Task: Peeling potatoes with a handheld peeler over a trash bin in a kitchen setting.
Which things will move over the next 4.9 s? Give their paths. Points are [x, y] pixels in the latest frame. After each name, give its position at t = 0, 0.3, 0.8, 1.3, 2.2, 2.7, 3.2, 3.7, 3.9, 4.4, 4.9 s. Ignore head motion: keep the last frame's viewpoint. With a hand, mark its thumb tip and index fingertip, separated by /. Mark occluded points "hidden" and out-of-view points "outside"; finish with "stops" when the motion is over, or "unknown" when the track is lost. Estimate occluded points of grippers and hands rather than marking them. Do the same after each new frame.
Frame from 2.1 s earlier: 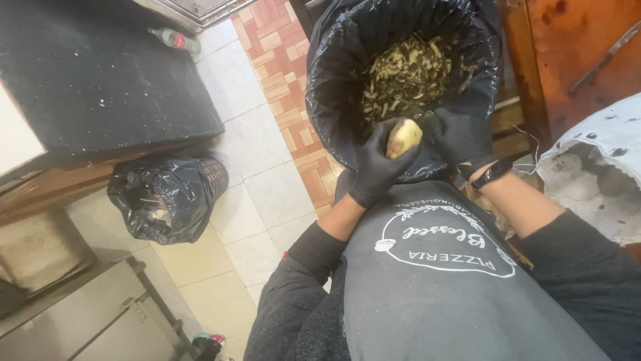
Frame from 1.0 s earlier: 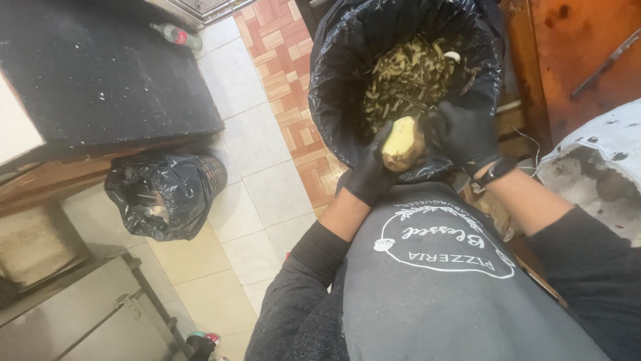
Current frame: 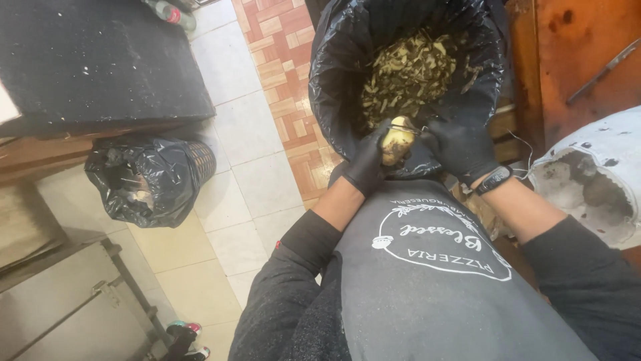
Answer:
partly peeled potato: [398, 140] [416, 147] [399, 145] [400, 139] [394, 146] [398, 140] [394, 139] [391, 140] [401, 128] [410, 143] [412, 147]
handheld peeler: [413, 130] [414, 126] [415, 119] [418, 125] [411, 137] [407, 144] [421, 125] [423, 120] [423, 118] [425, 113] hidden
left hand: [385, 119]/[404, 127] [401, 128]/[421, 130] [389, 122]/[411, 132] [387, 118]/[409, 126] [402, 162]/[395, 138] [380, 119]/[408, 122] [376, 120]/[406, 123] [370, 120]/[400, 122] [378, 115]/[406, 113] [385, 121]/[413, 128] [395, 137]/[416, 131]
right hand: [418, 137]/[427, 131] [425, 133]/[431, 124] [418, 123]/[425, 123] [425, 132]/[432, 128] [420, 123]/[425, 125] [411, 148]/[421, 144] [428, 126]/[433, 130] [410, 133]/[418, 137] [429, 127]/[431, 130] [425, 116]/[433, 124] [431, 122]/[436, 123]

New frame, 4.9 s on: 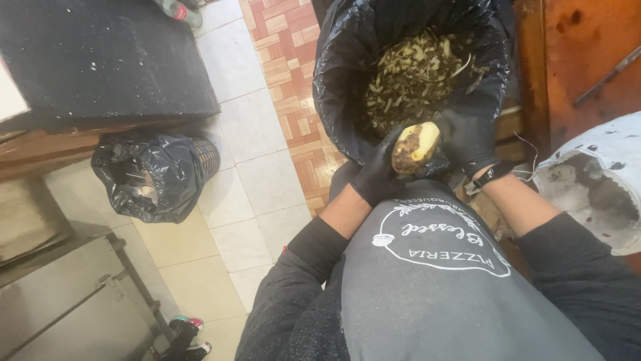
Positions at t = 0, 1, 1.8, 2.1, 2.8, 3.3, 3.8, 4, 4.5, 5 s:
partly peeled potato: [415, 147] [416, 126] [400, 131] [397, 127] [414, 122] [416, 122] [413, 129] [410, 130] [398, 134] [400, 133]
handheld peeler: hidden hidden [436, 130] [434, 125] [433, 117] [430, 117] [438, 127] [425, 124] [418, 126] [420, 124]
left hand: [398, 137]/[419, 131] [394, 117]/[408, 104] [386, 120]/[393, 109] [399, 122]/[394, 107] [428, 133]/[421, 108] [429, 137]/[424, 113] [423, 145]/[420, 119] [424, 144]/[416, 116] [401, 141]/[395, 116] [403, 138]/[392, 108]
right hand: [433, 122]/[439, 123] [434, 130]/[432, 125] [442, 125]/[440, 121] [441, 127]/[439, 125] [443, 135]/[444, 129] [435, 127]/[449, 130] [436, 126]/[445, 125] [435, 130]/[442, 126] [427, 131]/[436, 130] [424, 132]/[436, 135]

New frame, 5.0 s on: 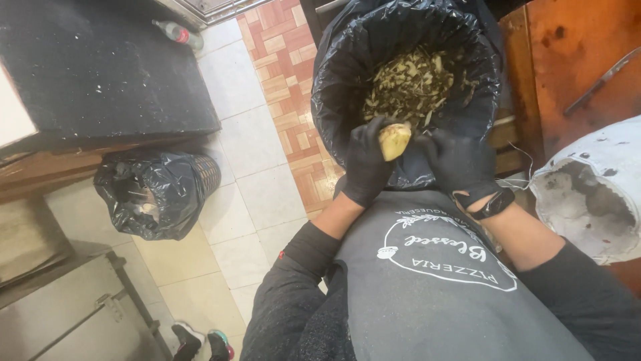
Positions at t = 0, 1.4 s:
handheld peeler: [413, 131] [428, 122]
left hand: [397, 146]/[384, 117] [407, 147]/[401, 124]
right hand: [417, 140]/[429, 143] [430, 128]/[433, 125]

